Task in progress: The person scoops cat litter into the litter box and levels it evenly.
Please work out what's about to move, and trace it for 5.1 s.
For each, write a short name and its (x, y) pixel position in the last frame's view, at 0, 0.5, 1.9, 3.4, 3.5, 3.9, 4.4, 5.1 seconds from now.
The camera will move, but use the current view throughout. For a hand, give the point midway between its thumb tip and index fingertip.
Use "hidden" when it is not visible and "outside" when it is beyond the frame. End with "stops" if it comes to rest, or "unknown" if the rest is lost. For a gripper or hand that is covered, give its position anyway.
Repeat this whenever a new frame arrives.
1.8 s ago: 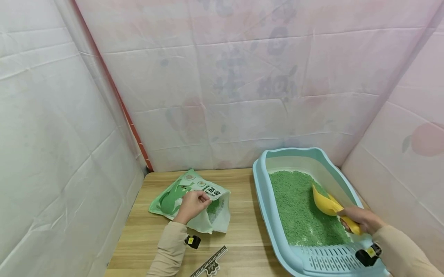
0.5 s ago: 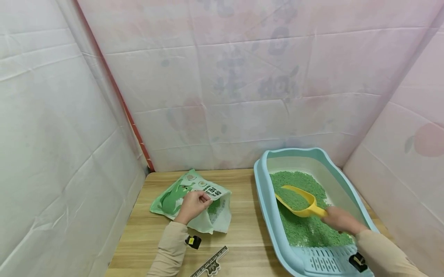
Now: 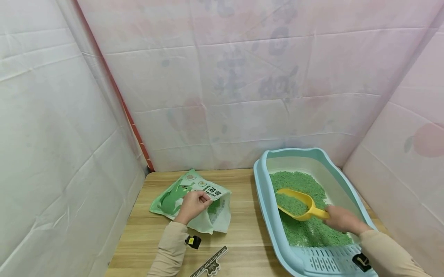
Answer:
yellow plastic scoop: (301, 206) hidden hidden hidden (331, 211) (326, 208) (317, 201) (309, 190)

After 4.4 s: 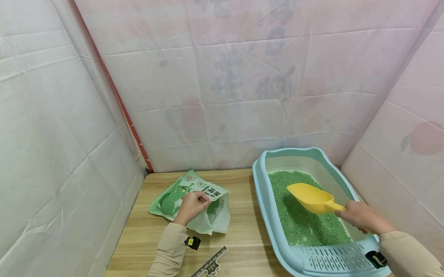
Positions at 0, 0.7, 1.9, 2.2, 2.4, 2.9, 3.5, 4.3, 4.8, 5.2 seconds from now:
yellow plastic scoop: (316, 200) (307, 190) (280, 186) (272, 189) (268, 192) (261, 199) (255, 206) (246, 215) (244, 215) (243, 213)
right hand: (351, 219) (344, 211) (317, 208) (310, 210) (307, 212) (300, 218) (292, 224) (282, 231) (277, 228) (275, 226)

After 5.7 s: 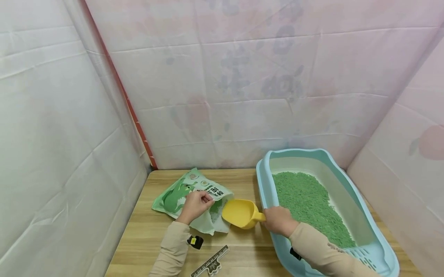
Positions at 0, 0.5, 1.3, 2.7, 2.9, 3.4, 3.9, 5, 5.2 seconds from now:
yellow plastic scoop: (243, 213) (240, 212) (234, 207) (227, 207) (226, 207) (223, 207) stops
right hand: (274, 225) (269, 224) (262, 218) (251, 218) (248, 219) (241, 219) (240, 217) (237, 219) (238, 221)

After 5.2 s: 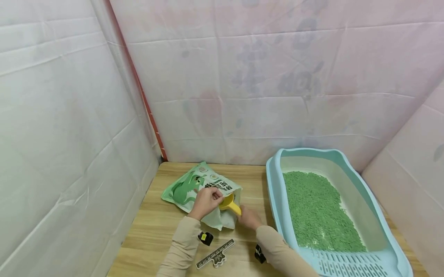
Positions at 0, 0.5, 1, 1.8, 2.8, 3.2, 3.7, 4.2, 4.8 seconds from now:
yellow plastic scoop: (229, 203) (229, 203) (229, 203) (229, 202) (231, 206) (232, 207) (233, 209) (234, 210) (236, 211)
right hand: (245, 218) (246, 220) (245, 220) (245, 219) (249, 225) (253, 227) (256, 229) (259, 231) (262, 233)

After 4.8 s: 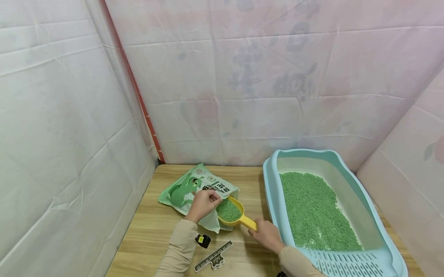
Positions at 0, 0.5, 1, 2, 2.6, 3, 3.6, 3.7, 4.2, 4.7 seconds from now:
yellow plastic scoop: (234, 212) (235, 214) (236, 215) (239, 218) (242, 218) (245, 218) (252, 218) (253, 218) (257, 219) (264, 214)
right hand: (260, 234) (262, 236) (264, 237) (271, 241) (279, 242) (283, 242) (292, 242) (295, 242) (301, 243) (308, 237)

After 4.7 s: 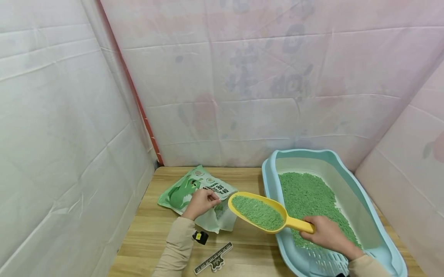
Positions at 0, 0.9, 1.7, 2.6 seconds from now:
yellow plastic scoop: (265, 215) (284, 205) (300, 201) (316, 198)
right hand: (309, 237) (330, 231) (347, 230) (363, 227)

